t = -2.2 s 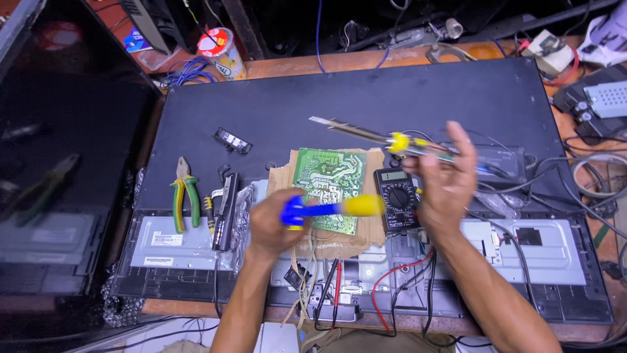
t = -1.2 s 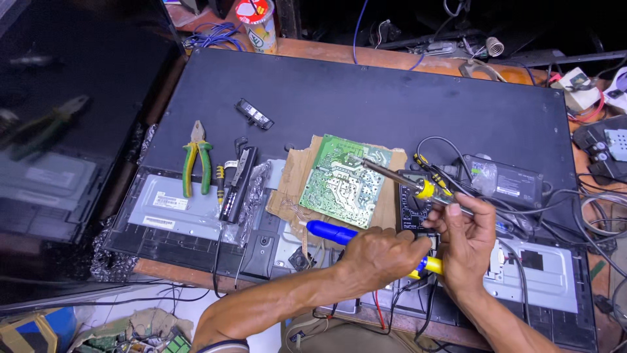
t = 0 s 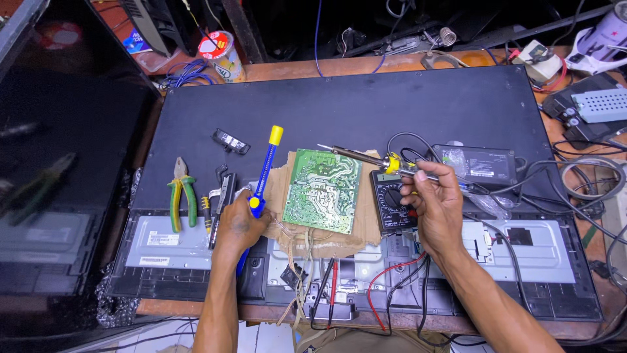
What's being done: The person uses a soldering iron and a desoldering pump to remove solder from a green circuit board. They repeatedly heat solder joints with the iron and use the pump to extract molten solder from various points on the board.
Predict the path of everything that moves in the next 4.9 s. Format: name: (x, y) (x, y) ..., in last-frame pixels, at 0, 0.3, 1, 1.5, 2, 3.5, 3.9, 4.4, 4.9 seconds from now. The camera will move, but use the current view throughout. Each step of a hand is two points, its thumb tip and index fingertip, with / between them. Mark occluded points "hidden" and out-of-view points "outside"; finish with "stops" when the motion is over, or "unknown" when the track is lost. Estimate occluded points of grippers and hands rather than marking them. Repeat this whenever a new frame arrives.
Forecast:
soldering iron with yellow collar: (402, 168) (400, 171) (335, 172) (335, 171) (351, 165) (382, 161) stops
blue and yellow desoldering pump: (256, 204) (248, 205) (290, 206) (298, 209) (286, 201) (289, 192) stops
left hand: (270, 216)/(257, 205) (270, 212)/(259, 203) (323, 214)/(309, 202) (324, 222)/(314, 210) (306, 205)/(295, 201) (300, 204)/(293, 194) stops
right hand: (420, 173)/(420, 164) (418, 177)/(419, 168) (330, 204)/(353, 170) (325, 200)/(350, 164) (347, 187)/(365, 163) (368, 162)/(376, 160) stops

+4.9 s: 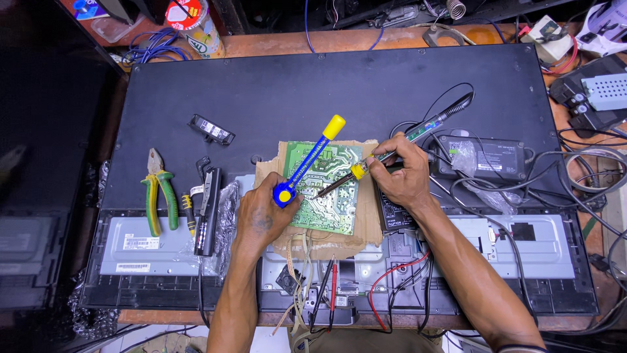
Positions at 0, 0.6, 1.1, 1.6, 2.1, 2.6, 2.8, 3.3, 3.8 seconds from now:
blue and yellow desoldering pump: (285, 194) (287, 194) (288, 193) (290, 193) (293, 194) (255, 189) (233, 187) (238, 191) (229, 185)
left hand: (298, 201)/(286, 191) (298, 202)/(287, 191) (301, 201)/(289, 191) (301, 202)/(291, 193) (303, 203)/(293, 191) (269, 194)/(263, 188) (263, 176)/(250, 177) (262, 180)/(248, 171) (245, 169)/(241, 166)

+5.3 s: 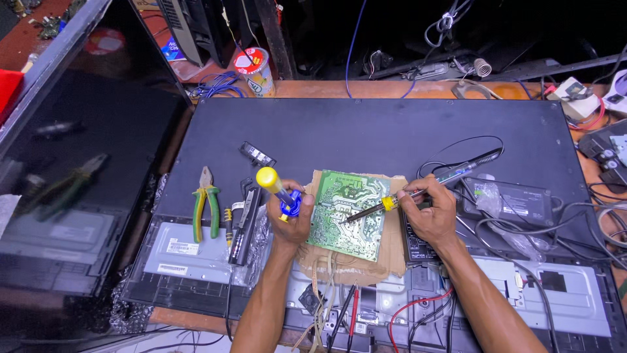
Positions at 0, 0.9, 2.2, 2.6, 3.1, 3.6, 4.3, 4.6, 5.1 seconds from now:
soldering iron with yellow collar: (415, 193) (419, 192) (489, 185) (473, 208) (483, 199) (429, 190) (420, 189) stops
blue and yellow desoldering pump: (290, 203) (294, 205) (358, 237) (390, 265) (370, 263) (285, 205) (294, 191) (294, 194) (296, 196)
left hand: (308, 194)/(300, 191) (314, 195)/(303, 193) (358, 243)/(363, 226) (400, 257)/(407, 255) (382, 267)/(374, 252) (295, 214)/(283, 181) (286, 208)/(289, 170) (285, 213)/(288, 174) (285, 215)/(290, 177)
right hand: (401, 190)/(406, 190) (403, 190)/(408, 191) (513, 187)/(525, 180) (491, 212)/(501, 202) (510, 205)/(510, 189) (415, 186)/(422, 184) (403, 187)/(410, 188) stops

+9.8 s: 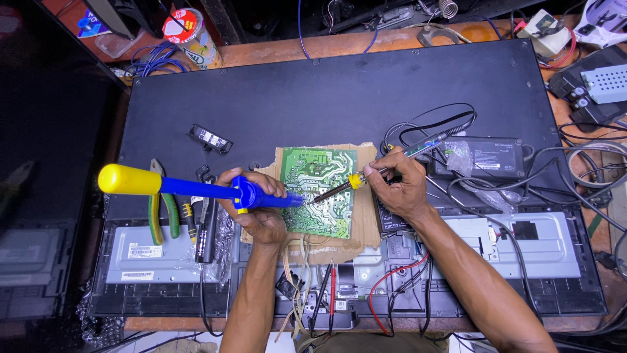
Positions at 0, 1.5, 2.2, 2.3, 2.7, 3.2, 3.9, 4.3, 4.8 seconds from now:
soldering iron with yellow collar: (384, 166) (397, 174) (429, 159) (434, 174) (444, 206) (416, 171) (503, 124) (410, 146) (323, 175)
blue and yellow desoldering pump: (243, 193) (267, 219) (321, 233) (335, 240) (365, 260) (366, 247) (357, 242) (156, 231) (183, 278)
left hand: (232, 222)/(236, 172) (266, 259)/(257, 199) (334, 232)/(328, 218) (344, 238)/(341, 226) (358, 248)/(367, 249) (388, 233)/(396, 236) (371, 233)/(367, 228) (174, 204)/(163, 203) (180, 248)/(203, 270)
right hand: (366, 166)/(371, 165) (380, 169)/(387, 172) (446, 158)/(450, 143) (455, 176)/(458, 160) (459, 212)/(468, 198) (432, 176)/(438, 164) (535, 136)/(534, 124) (435, 148)/(439, 137) (338, 178)/(339, 168)

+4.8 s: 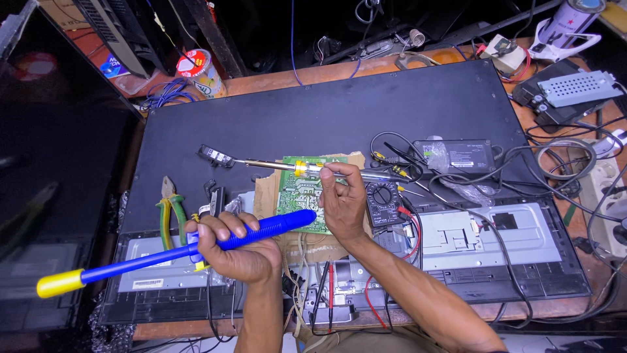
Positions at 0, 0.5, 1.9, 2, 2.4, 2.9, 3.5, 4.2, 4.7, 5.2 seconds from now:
soldering iron with yellow collar: (313, 171) (328, 161) (351, 150) (350, 148) (345, 145) (359, 150) (358, 160) (359, 162) (370, 151) (380, 149)
blue and yellow desoldering pump: (198, 247) (192, 257) (193, 242) (194, 236) (205, 233) (241, 211) (263, 207) (254, 204) (281, 196) (311, 198)
green circuit board: (306, 195) (306, 195) (306, 195) (306, 195) (306, 195) (306, 195) (316, 194) (320, 194) (341, 189) (356, 196)
left hand: (195, 224)/(214, 241) (187, 235)/(210, 250) (199, 220)/(204, 228) (200, 216)/(210, 228) (212, 216)/(221, 222) (265, 203)/(248, 197) (288, 215)/(267, 197) (277, 215)/(264, 195) (305, 210)/(293, 187) (333, 213)/(324, 188)
right hand: (326, 172)/(326, 165) (341, 162)/(339, 158) (359, 149)/(361, 146) (358, 148)/(360, 145) (352, 145)/(355, 140) (374, 146)/(375, 142) (371, 154)/(369, 155) (372, 159)/(371, 158) (372, 154)/(382, 147) (361, 164)/(398, 148)

